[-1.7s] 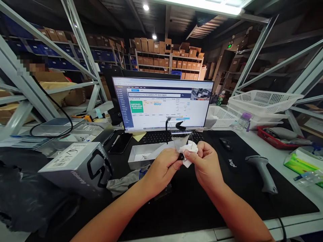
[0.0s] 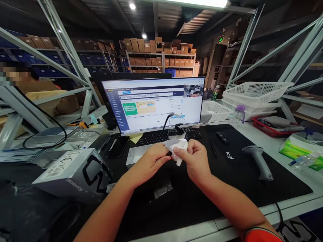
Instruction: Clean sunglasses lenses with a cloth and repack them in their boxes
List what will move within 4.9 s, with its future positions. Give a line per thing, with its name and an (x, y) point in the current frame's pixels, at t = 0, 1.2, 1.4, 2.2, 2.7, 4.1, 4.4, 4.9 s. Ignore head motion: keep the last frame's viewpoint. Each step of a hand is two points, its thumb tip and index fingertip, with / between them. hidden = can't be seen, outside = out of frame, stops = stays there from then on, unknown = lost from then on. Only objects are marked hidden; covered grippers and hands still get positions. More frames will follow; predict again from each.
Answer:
clear-lens sunglasses with black arms: (173, 139) (162, 141) (164, 144) (175, 149) (174, 148) (174, 149) stops
small crumpled white wipe: (178, 148) (179, 144) (169, 152) (174, 152) (173, 153) (201, 133) (179, 139) (178, 136)
left hand: (172, 157)/(169, 164) (158, 152)/(157, 133) (162, 154)/(161, 134) (170, 159)/(176, 138) (167, 159)/(171, 136) (164, 161)/(174, 138) stops
right hand: (174, 150)/(191, 156) (178, 143)/(188, 146) (175, 149)/(175, 143) (171, 152)/(177, 144) (172, 152)/(178, 146) (198, 131)/(203, 128) (181, 146)/(172, 145) (182, 142)/(176, 142)

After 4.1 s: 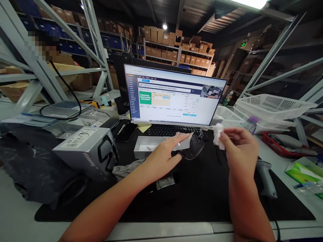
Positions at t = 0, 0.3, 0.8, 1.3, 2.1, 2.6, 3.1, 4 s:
clear-lens sunglasses with black arms: (188, 145) (186, 146) (185, 146) (185, 147) (188, 142) (187, 141) (182, 140) (182, 138)
small crumpled white wipe: (219, 135) (199, 136) (197, 133) (191, 138) (185, 145) (183, 146) (209, 136) (195, 142)
left hand: (176, 155)/(190, 135) (176, 154)/(189, 134) (176, 153)/(190, 135) (177, 152)/(188, 135) (176, 152)/(189, 138) (174, 151)/(188, 138) (173, 146)/(181, 129) (175, 146)/(181, 126)
right hand: (217, 133)/(222, 130) (198, 144)/(191, 141) (199, 140)/(195, 139) (191, 149)/(184, 147) (179, 159)/(170, 158) (178, 158)/(171, 157) (211, 133)/(214, 133) (200, 134)/(201, 133)

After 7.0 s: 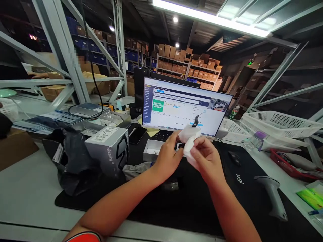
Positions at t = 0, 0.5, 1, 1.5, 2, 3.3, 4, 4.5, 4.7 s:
clear-lens sunglasses with black arms: (185, 138) (193, 146) (193, 144) (193, 144) (191, 145) (191, 152) (188, 160) (186, 160) (185, 161)
larger white tissue: (190, 143) (209, 144) (199, 146) (199, 144) (197, 146) (243, 138) (199, 161) (196, 162) (196, 165)
left hand: (184, 147)/(186, 131) (186, 153)/(197, 141) (184, 150)/(193, 136) (184, 150)/(193, 136) (186, 151)/(194, 136) (179, 148)/(187, 139) (183, 151)/(189, 147) (181, 149)/(188, 147) (180, 150)/(187, 148)
right hand: (191, 147)/(192, 147) (208, 140)/(219, 148) (196, 144)/(208, 151) (198, 143)/(207, 150) (194, 146)/(206, 152) (234, 142)/(249, 153) (197, 166)/(210, 171) (195, 169)/(211, 170) (198, 172)/(213, 167)

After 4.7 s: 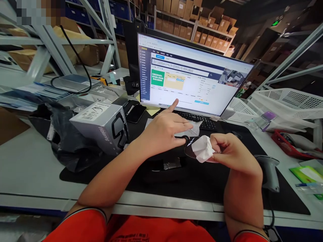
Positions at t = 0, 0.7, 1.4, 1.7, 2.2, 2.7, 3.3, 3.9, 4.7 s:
clear-lens sunglasses with black arms: (191, 145) (186, 147) (192, 143) (196, 129) (197, 123) (203, 133) (203, 127) (201, 122) (202, 124)
larger white tissue: (203, 149) (195, 150) (198, 148) (212, 127) (202, 131) (220, 129) (217, 131) (201, 129) (204, 129)
left hand: (186, 132)/(193, 131) (184, 135)/(191, 135) (191, 137)/(196, 137) (182, 124)/(196, 107) (192, 139)/(197, 127) (190, 142)/(205, 136) (190, 138)/(203, 134) (192, 130)/(195, 130) (193, 131)/(193, 135)
right hand: (205, 155)/(223, 151) (196, 158)/(215, 154) (197, 152)/(214, 154) (207, 129)/(223, 138) (193, 138)/(211, 144) (220, 122)/(231, 131) (210, 129)/(225, 138) (195, 130)/(203, 141) (199, 132)/(206, 145)

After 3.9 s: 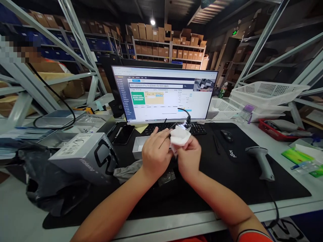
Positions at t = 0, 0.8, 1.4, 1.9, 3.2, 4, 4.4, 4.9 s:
clear-lens sunglasses with black arms: (178, 132) (177, 134) (177, 139) (182, 156) (177, 138) (175, 135) (180, 135) (180, 134)
larger white tissue: (179, 138) (179, 139) (218, 121) (187, 162) hidden (173, 138) (209, 126) (182, 136)
left hand: (172, 141)/(173, 140) (171, 142)/(172, 146) (171, 145)/(173, 148) (180, 156)/(179, 161) (170, 143)/(171, 143) (172, 141)/(173, 141) (179, 145)/(176, 141) (181, 147)/(175, 143)
right hand: (173, 140)/(184, 149) (172, 143)/(186, 152) (216, 120)/(224, 128) (190, 159)/(197, 162) unknown

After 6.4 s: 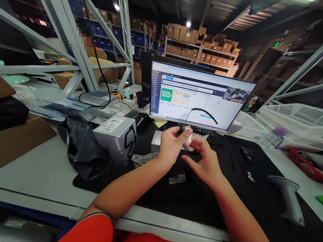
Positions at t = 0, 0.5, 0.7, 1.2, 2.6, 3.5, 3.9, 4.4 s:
clear-lens sunglasses with black arms: (186, 133) (194, 139) (202, 143) (199, 155) (194, 140) (199, 138) (199, 138) (194, 132)
larger white tissue: (189, 138) (214, 141) (217, 147) (210, 152) (205, 148) (197, 146) (199, 140) (198, 140)
left hand: (194, 129)/(190, 134) (189, 149)/(188, 138) (182, 139)/(189, 119) (188, 148)/(195, 141) (182, 133)/(186, 129) (190, 136)/(189, 134) (190, 135)/(188, 134) (184, 133)/(185, 132)
right hand: (183, 155)/(187, 141) (213, 154)/(216, 139) (220, 163)/(221, 145) (224, 164)/(213, 148) (206, 146)/(203, 143) (199, 151)/(197, 148) (196, 153)/(189, 148) (192, 150)/(185, 146)

